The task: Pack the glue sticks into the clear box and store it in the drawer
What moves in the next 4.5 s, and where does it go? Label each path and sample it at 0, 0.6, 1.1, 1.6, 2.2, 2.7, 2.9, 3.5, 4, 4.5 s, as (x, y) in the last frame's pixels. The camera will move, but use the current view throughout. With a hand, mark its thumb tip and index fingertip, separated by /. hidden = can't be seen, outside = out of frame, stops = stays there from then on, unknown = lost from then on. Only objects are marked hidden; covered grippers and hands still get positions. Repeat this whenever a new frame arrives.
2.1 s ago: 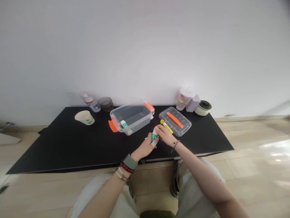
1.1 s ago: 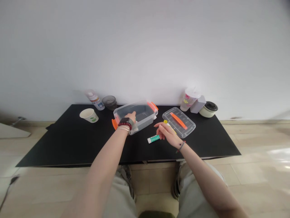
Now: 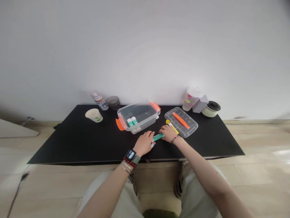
green and white glue stick: (158, 137) (154, 132) (151, 133) (150, 131) (158, 135) (162, 139) (161, 136) (158, 135) (160, 135) (161, 134)
small white glue cap: (158, 117) (158, 117) (159, 120) (160, 122) (164, 130) (164, 130) (164, 130) (165, 130) hidden hidden
left hand: (153, 143)/(155, 133) (153, 136)/(152, 133) (151, 137)/(149, 134) (150, 136)/(149, 133) (159, 139)/(159, 132) (164, 141)/(164, 138) (163, 140)/(163, 136) (163, 138)/(162, 137) (162, 137)/(161, 134) (162, 137)/(160, 132)
right hand: (162, 139)/(159, 134) (162, 119)/(161, 117) (158, 121)/(157, 118) (160, 125)/(159, 121) (162, 130)/(163, 130) (164, 130)/(166, 134) (164, 127)/(164, 131) (161, 129)/(161, 132) (160, 127)/(162, 131) (162, 125)/(163, 130)

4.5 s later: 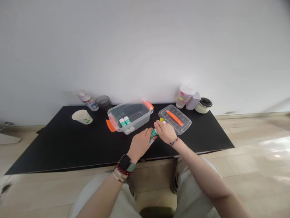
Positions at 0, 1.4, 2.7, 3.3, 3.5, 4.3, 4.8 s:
green and white glue stick: (154, 133) (151, 136) (135, 118) hidden hidden (131, 119) (131, 119)
small white glue cap: hidden (155, 132) (134, 112) hidden hidden (129, 116) (129, 116)
yellow glue stick: (164, 126) (164, 126) (164, 126) (164, 126) (164, 126) (160, 131) (152, 135)
left hand: (156, 136)/(153, 131) (156, 138)/(155, 140) (138, 119)/(134, 111) (135, 121)/(132, 116) (139, 111)/(137, 108) (154, 135)/(153, 132) (156, 132)/(153, 131)
right hand: (155, 124)/(156, 129) (153, 126)/(154, 129) (161, 120)/(161, 119) (162, 120)/(162, 120) (166, 120)/(167, 120) (161, 132)/(164, 133) (163, 122)/(161, 118)

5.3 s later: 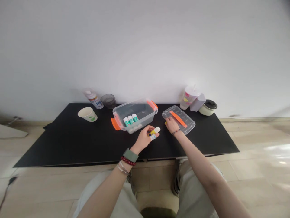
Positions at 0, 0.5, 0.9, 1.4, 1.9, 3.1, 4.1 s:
yellow glue stick: (154, 132) (153, 131) (154, 131) (153, 135) (155, 133) (157, 138) (157, 130)
small yellow glue cap: (165, 123) (165, 121) (159, 124) (159, 126) (159, 129) (161, 133) (162, 125)
left hand: (159, 134)/(155, 131) (158, 133)/(155, 130) (160, 134)/(159, 132) (159, 132)/(159, 136) (159, 134)/(158, 138) (161, 139)/(160, 145) (157, 137)/(156, 132)
right hand: (166, 123)/(165, 120) (166, 116)/(166, 119) (160, 123)/(157, 122) (160, 127)/(156, 123) (158, 130)/(159, 130) (160, 124)/(158, 127) (163, 119)/(164, 126)

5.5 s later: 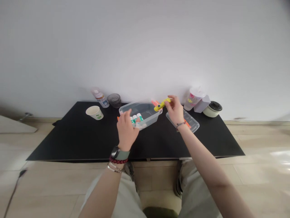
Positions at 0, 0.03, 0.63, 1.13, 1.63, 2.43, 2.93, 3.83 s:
green and white glue stick: (135, 119) (135, 119) (136, 120) (140, 122) (144, 125) (150, 126) (154, 126) hidden
green and white glue stick: (140, 117) (140, 117) (140, 119) (144, 121) (149, 125) (155, 126) (159, 126) hidden
small white glue cap: (139, 114) (139, 114) (139, 116) (143, 117) (149, 121) (155, 123) (158, 122) hidden
yellow glue stick: (162, 105) (158, 105) (146, 117) (147, 121) (155, 126) (164, 129) (168, 129) hidden
small yellow glue cap: (168, 101) (163, 100) (154, 111) (148, 118) (155, 123) (164, 125) (168, 124) hidden
clear box with orange latches: (140, 115) (140, 115) (142, 116) (146, 119) (151, 122) (157, 124) (162, 123) (162, 126)
clear lid with orange handle: (184, 121) (184, 121) (184, 121) (184, 121) (184, 121) (189, 107) (179, 111) (162, 119)
left hand: (139, 120)/(133, 111) (136, 119)/(129, 111) (129, 124)/(123, 114) (131, 124)/(126, 113) (134, 126)/(132, 115) (141, 127)/(138, 115) (147, 127)/(144, 114) (146, 122)/(148, 117)
right hand: (164, 102)/(165, 98) (160, 102)/(161, 98) (142, 115)/(144, 114) (160, 100)/(158, 100) (181, 120)/(181, 119) (186, 110)/(184, 104) (178, 114)/(177, 107) (163, 121)/(162, 117)

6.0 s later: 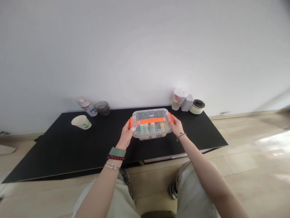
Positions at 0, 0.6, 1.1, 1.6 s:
left hand: (137, 124)/(134, 117) (136, 125)/(131, 118) (135, 123)/(130, 117) (133, 137)/(136, 131)

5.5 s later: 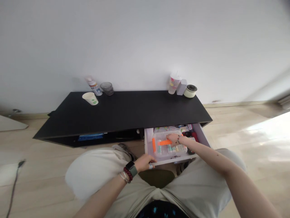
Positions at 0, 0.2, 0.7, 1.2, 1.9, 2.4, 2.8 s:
clear box with orange latches: (169, 147) (165, 149) (163, 150) (164, 140) (164, 140) hidden hidden
clear lid with orange handle: (169, 142) (164, 145) (163, 147) (164, 138) (164, 138) hidden hidden
white drawer: (178, 157) (178, 158) (178, 158) (177, 148) (175, 136) (175, 129) (175, 128)
left hand: (154, 169)/(157, 164) (154, 169)/(157, 165) (153, 170)/(158, 164) (152, 157)/(155, 150) (151, 140)/(152, 125) (149, 132)/(151, 122) (148, 129)/(151, 122)
right hand: (171, 147)/(168, 141) (167, 150)/(164, 144) (166, 150)/(162, 146) (168, 144)/(166, 135) (167, 140)/(162, 127) (165, 132)/(161, 121) (165, 129)/(161, 120)

